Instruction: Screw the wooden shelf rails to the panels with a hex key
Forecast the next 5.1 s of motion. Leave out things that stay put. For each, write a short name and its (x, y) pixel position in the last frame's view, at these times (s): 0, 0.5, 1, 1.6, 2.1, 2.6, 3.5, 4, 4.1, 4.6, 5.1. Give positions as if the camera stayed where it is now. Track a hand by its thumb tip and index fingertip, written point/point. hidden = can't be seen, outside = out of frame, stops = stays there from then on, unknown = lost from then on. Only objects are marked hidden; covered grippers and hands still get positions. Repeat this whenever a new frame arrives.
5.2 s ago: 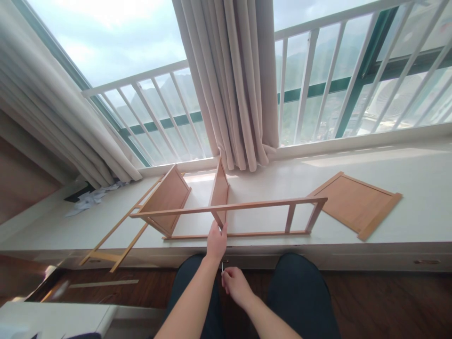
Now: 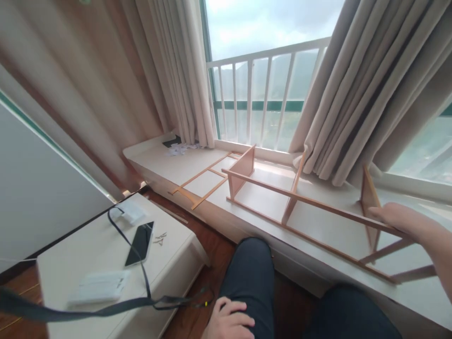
wooden shelf panel: (370, 209) (372, 206) (374, 203) (373, 203) (372, 203) (371, 202) (382, 204) (380, 210) (379, 211) (385, 207) (386, 206)
small metal screw: hidden hidden hidden hidden (162, 237) (163, 238) (299, 220) (401, 206) (400, 206) hidden hidden
left hand: (242, 334)/outside (192, 245)/(197, 241) (165, 241)/(161, 242) (161, 242)/(161, 241) (161, 242)/(161, 245) (165, 251)/(167, 250) (383, 201)/(383, 204) (408, 202)/(408, 204) (407, 204)/(408, 206) (409, 200)/(403, 201) (407, 197)/(402, 198)

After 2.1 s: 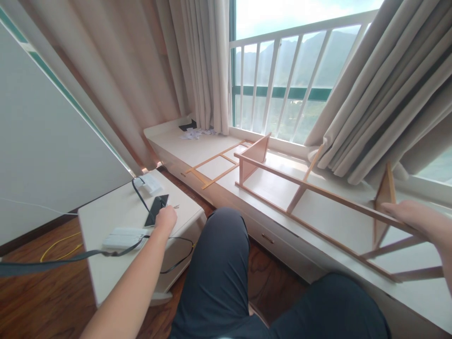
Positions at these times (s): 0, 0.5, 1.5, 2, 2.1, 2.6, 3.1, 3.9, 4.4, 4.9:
wooden shelf panel: (384, 201) (384, 201) (395, 202) (391, 208) (390, 209) (398, 205) (398, 203) (401, 205) (401, 206) (411, 188)
small metal screw: (174, 207) (175, 207) (303, 206) (416, 205) (415, 205) hidden hidden hidden hidden hidden
left hand: (173, 211)/(173, 214) (177, 219)/(178, 218) (394, 193)/(394, 197) (424, 202)/(424, 204) (423, 204)/(423, 205) (426, 200)/(420, 200) (425, 197)/(419, 197) (426, 198)/(419, 197) (428, 197)/(417, 203) (435, 217)/(424, 218)

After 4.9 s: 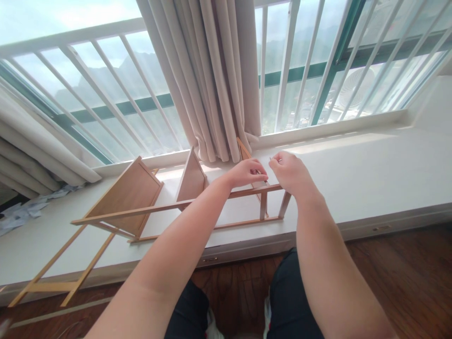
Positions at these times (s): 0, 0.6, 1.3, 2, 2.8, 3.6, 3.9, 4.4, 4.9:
wooden shelf panel: (250, 165) (256, 167) (256, 168) (258, 164) stops
left hand: (269, 179)/(268, 181) (268, 181)/(267, 181) (269, 180)/(270, 180) (269, 178)/(270, 180) (267, 178)/(273, 183) (274, 186)/(273, 185) (274, 191)/(276, 186) stops
right hand: (272, 163)/(271, 168) (275, 194)/(274, 200) (276, 195)/(276, 199) (273, 191)/(272, 194) (271, 190)/(271, 193) (273, 192)/(272, 195) (273, 193)/(273, 196) (283, 196)/(280, 193) (284, 194)/(281, 197)

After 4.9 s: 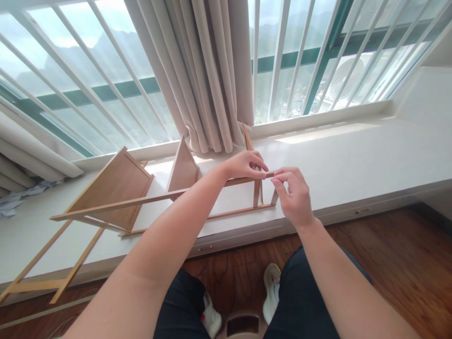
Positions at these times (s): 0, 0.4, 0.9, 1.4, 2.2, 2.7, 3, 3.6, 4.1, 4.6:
small metal hex key: (275, 176) (269, 183) (267, 185) stops
right hand: (277, 180)/(274, 183) (271, 188)/(271, 189) (269, 191)/(268, 194) (271, 192)/(267, 195) (264, 192)/(267, 194) (264, 192)/(266, 190) (266, 190)/(267, 185) (270, 189)/(269, 183) (273, 189)/(271, 187) (271, 190)/(273, 187)

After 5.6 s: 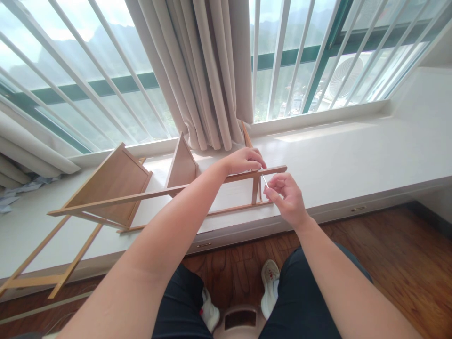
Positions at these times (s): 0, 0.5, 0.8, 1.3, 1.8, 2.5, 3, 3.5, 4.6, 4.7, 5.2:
left hand: (260, 167)/(265, 171) (264, 169)/(265, 172) (265, 174)/(265, 171) (266, 174)/(265, 171) (266, 174)/(265, 171) (266, 174)/(265, 172) (266, 173)/(265, 171) (266, 172)/(265, 171) (261, 168)/(265, 171) stops
right hand: (267, 188)/(271, 185) (264, 187)/(270, 202) (265, 189)/(270, 202) (265, 190)/(270, 199) (267, 188)/(271, 197) (265, 187)/(269, 194) (266, 185)/(270, 191) (266, 188)/(269, 180) (263, 189)/(273, 185) stops

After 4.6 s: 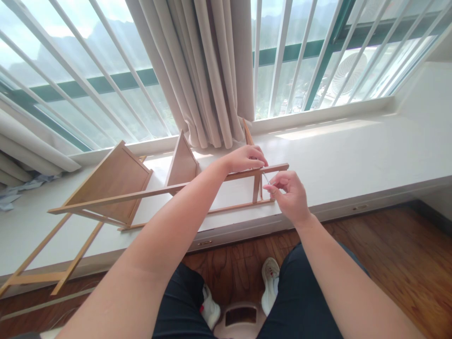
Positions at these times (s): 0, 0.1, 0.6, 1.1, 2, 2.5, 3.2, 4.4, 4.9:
wooden shelf panel: (250, 145) (250, 145) (250, 145) (250, 145) (250, 145) (250, 145) (251, 144) (250, 154) (250, 154)
small metal hex key: (266, 179) (266, 179) (266, 179) (266, 179) (266, 178) (265, 181) (268, 178) (259, 185) (268, 180)
left hand: (263, 166)/(266, 169) (262, 166)/(267, 169) (263, 166)/(267, 169) (263, 166)/(267, 169) (262, 166)/(267, 169) (263, 166)/(266, 169) (264, 165)/(269, 167) (257, 186)/(258, 196) (273, 177)/(273, 185)
right hand: (264, 187)/(274, 183) (264, 187)/(274, 183) (263, 187)/(274, 186) (263, 187)/(275, 189) (264, 186)/(270, 192) (264, 186)/(270, 190) (265, 186)/(272, 188) (257, 197)/(260, 199) (268, 190)/(269, 191)

